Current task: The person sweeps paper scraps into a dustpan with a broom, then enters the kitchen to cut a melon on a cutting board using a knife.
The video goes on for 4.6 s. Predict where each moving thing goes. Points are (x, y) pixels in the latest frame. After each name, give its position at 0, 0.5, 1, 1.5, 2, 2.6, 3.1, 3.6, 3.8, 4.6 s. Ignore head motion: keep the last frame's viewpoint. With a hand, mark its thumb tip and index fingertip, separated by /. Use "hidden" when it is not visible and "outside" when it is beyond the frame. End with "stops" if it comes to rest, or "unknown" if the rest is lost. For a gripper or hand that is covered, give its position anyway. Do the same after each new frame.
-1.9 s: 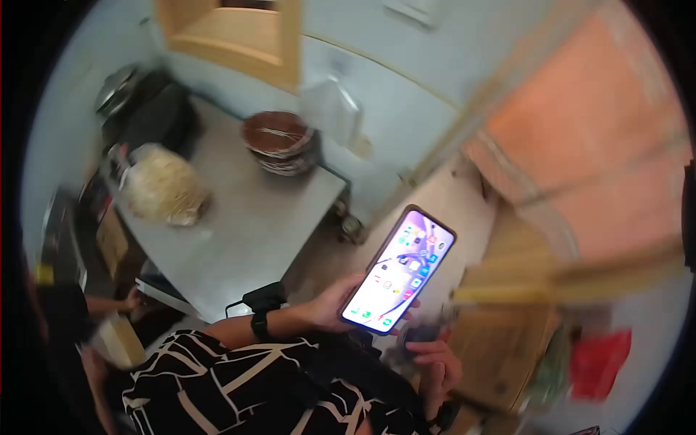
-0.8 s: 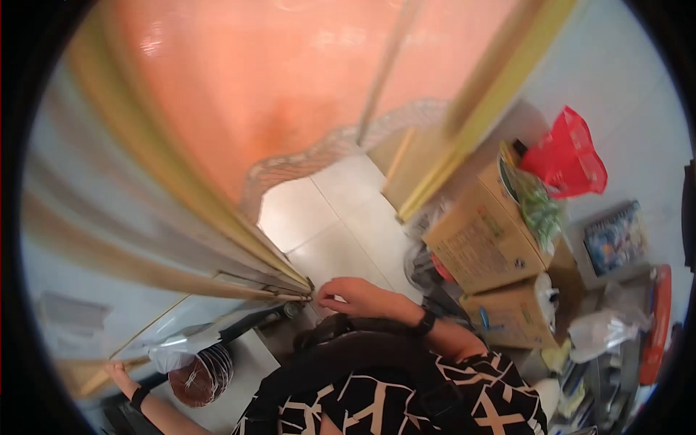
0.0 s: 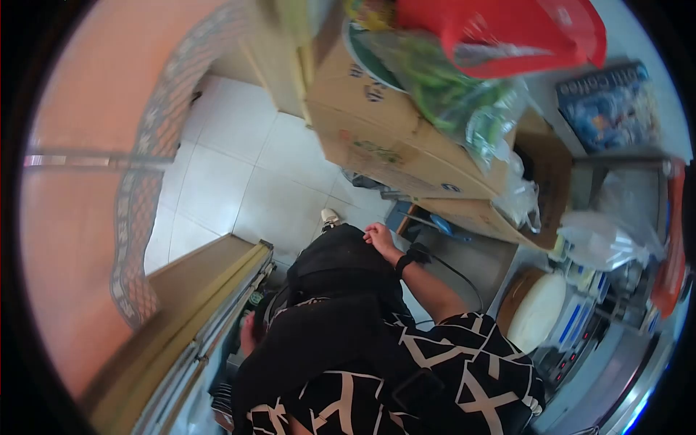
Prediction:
blue broom with metal handle: (435, 224) (435, 224) (427, 223) (372, 236) (259, 183) (131, 145) (92, 196) (82, 212) (80, 208) (73, 218)
blue long-handled dustpan with orange strip: (405, 217) (405, 217) (400, 220) (368, 226) (282, 191) (169, 151) (148, 199) (138, 228) (130, 233) (128, 244)
orange split door curtain: (98, 163) (98, 163) (98, 163) (98, 163) (51, 282) (135, 285) (131, 274) (131, 274) (131, 274) hidden
left hand: (246, 317)/(252, 313) (305, 222)/(310, 219) (386, 243)/(388, 236) (281, 178)/(294, 179) (70, 163)/(72, 153) (138, 168)/(146, 166) (109, 209)/(114, 201) (101, 237)/(102, 232) (92, 247)/(94, 240) (97, 252)/(99, 252)
right hand: (368, 232)/(363, 233) (446, 248)/(436, 244) (446, 229)/(442, 224) (400, 240)/(396, 238) (281, 180)/(276, 179) (135, 167)/(136, 174) (96, 196)/(102, 201) (85, 199)/(86, 200) (81, 199)/(83, 199) (69, 203)/(73, 203)

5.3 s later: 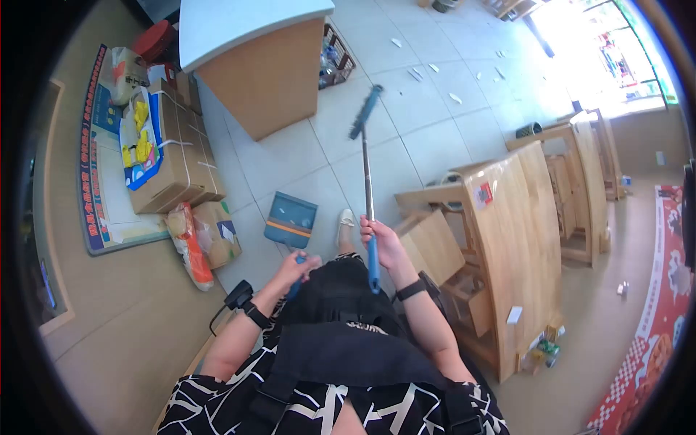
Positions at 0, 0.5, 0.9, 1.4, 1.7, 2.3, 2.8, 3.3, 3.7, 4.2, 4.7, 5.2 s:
blue broom with metal handle: (368, 185) (422, 91) (435, 53) (446, 18) (422, 7) (459, 29) (439, 31) (442, 14) (456, 8) (454, 40) (488, 18) outside
blue long-handled dustpan with orange strip: (290, 222) (404, 92) (431, 48) outside outside outside outside outside outside outside outside outside
white paper scrap: (455, 98) (455, 98) (455, 98) (455, 98) (455, 98) (455, 98) (455, 98) (455, 98) (455, 98) (455, 98) (484, 66) (485, 67)
left hand: (316, 258)/(308, 258) (407, 159)/(393, 153) (432, 97)/(421, 91) (424, 14)/(418, 14) outside outside outside outside outside outside outside outside
right hand: (373, 220)/(365, 218) (404, 132)/(401, 129) (423, 84)/(418, 83) (446, 30)/(444, 31) (424, 15)/(424, 17) (468, 34)/(466, 38) (433, 24)/(433, 34) (440, 6)/(439, 9) outside/(447, 7) (449, 36)/(450, 36) (477, 13)/(477, 15) outside

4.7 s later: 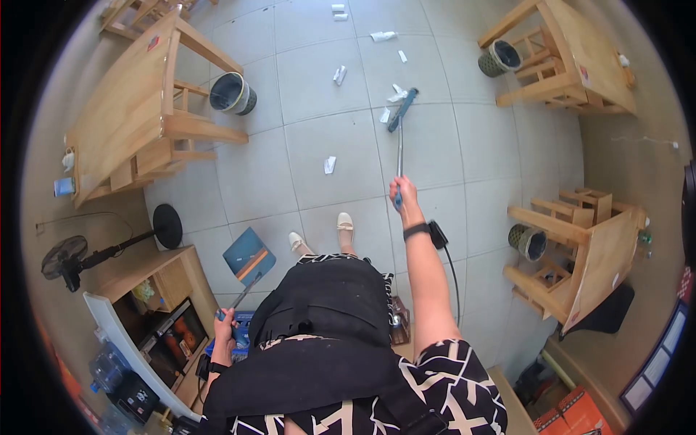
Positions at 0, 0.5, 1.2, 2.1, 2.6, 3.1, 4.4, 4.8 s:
blue broom with metal handle: (400, 147) (323, 228) (280, 174) (352, 50) (397, 109) (437, 65) outside outside
blue long-handled dustpan with orange strip: (249, 258) (240, 279) (233, 271) (233, 140) (285, 92) (336, 59) outside outside
white paper scrap: (339, 75) (339, 75) (339, 75) (355, 40) (381, 14) (381, 14) hidden hidden
pile of white paper scraps: hidden hidden hidden hidden hidden (409, 5) outside outside
left hand: (232, 309)/(227, 314) (235, 326)/(233, 332) (246, 328)/(246, 335) (211, 224)/(217, 228) (226, 158)/(230, 160) (279, 83)/(279, 88) outside outside
right hand: (393, 180)/(395, 177) (361, 250)/(359, 240) (300, 213)/(305, 196) (370, 76)/(375, 72) (439, 124)/(431, 120) (472, 119)/(469, 109) outside outside

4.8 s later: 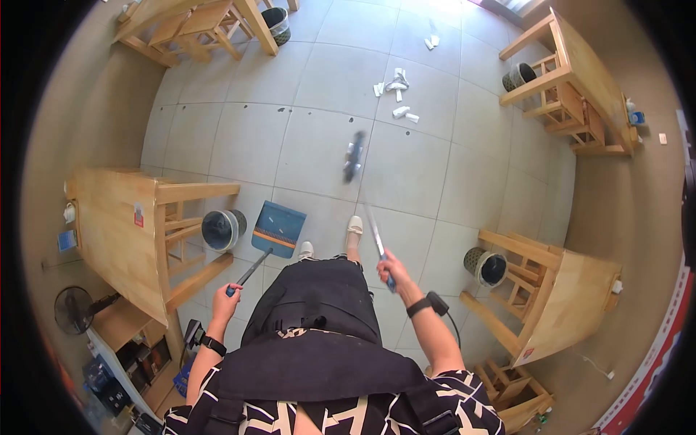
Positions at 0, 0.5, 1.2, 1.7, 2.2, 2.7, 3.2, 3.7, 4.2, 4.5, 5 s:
blue broom with metal handle: (370, 217) (401, 169) (278, 212) (364, 87) (254, 98) (371, 35) outside outside outside outside outside
blue long-handled dustpan with orange strip: (278, 231) (281, 236) (274, 249) (255, 221) (254, 143) (265, 75) (264, 48) (275, 20) outside outside outside
pair of white paper scraps: (353, 156) (360, 145) (381, 78) hidden hidden hidden hidden hidden hidden hidden hidden
left hand: (238, 290)/(240, 290) (242, 303)/(245, 302) (251, 323)/(254, 321) (240, 277)/(243, 276) (233, 205)/(237, 203) (233, 119)/(236, 120) (238, 71)/(242, 74) (246, 32)/(251, 34) outside outside outside
right hand: (380, 262)/(382, 248) (432, 186)/(430, 180) (305, 222)/(304, 217) (382, 105)/(382, 105) (271, 104)/(273, 104) (395, 45)/(394, 48) outside outside/(380, 1) outside outside (433, 1)/(437, 4)

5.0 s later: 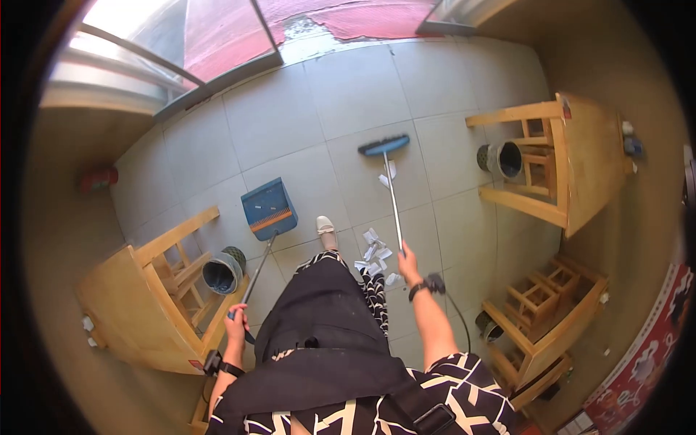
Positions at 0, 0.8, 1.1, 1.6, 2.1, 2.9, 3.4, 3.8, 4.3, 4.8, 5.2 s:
blue broom with metal handle: (393, 201) (381, 106) (402, 74) (428, 260) (510, 239) (471, 223) (509, 81) (517, 92) (524, 90) (495, 79) (472, 150)
blue long-handled dustpan with orange strip: (270, 210) (289, 135) (307, 113) (368, 113) (459, 141) (455, 55) (438, 16) (440, 10) (467, 20) (471, 20) (463, 26)
left hand: (240, 309)/(245, 308) (224, 189)/(228, 191) (228, 159)/(232, 161) (292, 117)/(294, 121) (401, 136)/(399, 139) (408, 49)/(409, 53) outside/(400, 2) outside outside outside outside
right hand: (397, 253)/(402, 241) (383, 157)/(387, 147) (399, 112)/(402, 107) (405, 303)/(412, 296) (489, 262)/(491, 258) (458, 278)/(462, 269) (498, 87)/(499, 92) (508, 93)/(507, 101) (515, 87)/(514, 94) (487, 84)/(485, 91) (459, 161)/(457, 166)

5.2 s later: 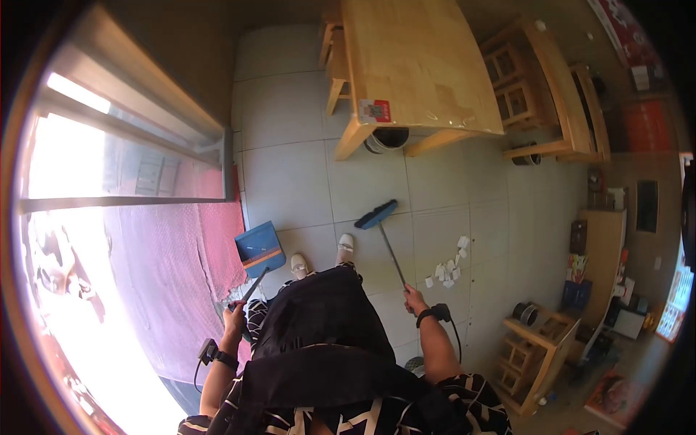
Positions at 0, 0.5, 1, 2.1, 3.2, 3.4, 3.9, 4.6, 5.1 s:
blue broom with metal handle: (393, 256) (435, 207) (481, 261) (508, 265) (524, 204) (512, 244) (500, 279) (488, 294) (498, 300)
blue long-handled dustpan with orange strip: (260, 250) (347, 236) (462, 210) (515, 192) (521, 156) (523, 167) (528, 212) (521, 247) (519, 254)
pile of white paper scraps: (449, 268) (449, 268) (449, 268) (466, 267) (495, 251) (495, 251) (506, 266) (521, 278) (526, 271)
left hand: (241, 304)/(244, 304) (310, 290)/(313, 291) (428, 247)/(429, 249) (508, 213)/(505, 215) (516, 166)/(515, 168) (515, 166)/(514, 168) (522, 187)/(519, 184) (519, 229)/(518, 226) (517, 240)/(516, 237)
right hand: (404, 291)/(405, 282) (439, 241)/(438, 233) (481, 296)/(479, 290) (508, 295)/(507, 291) (522, 222)/(520, 220) (509, 256)/(506, 257) (488, 293)/(485, 294) (483, 288)/(482, 287) (496, 300)/(487, 304)

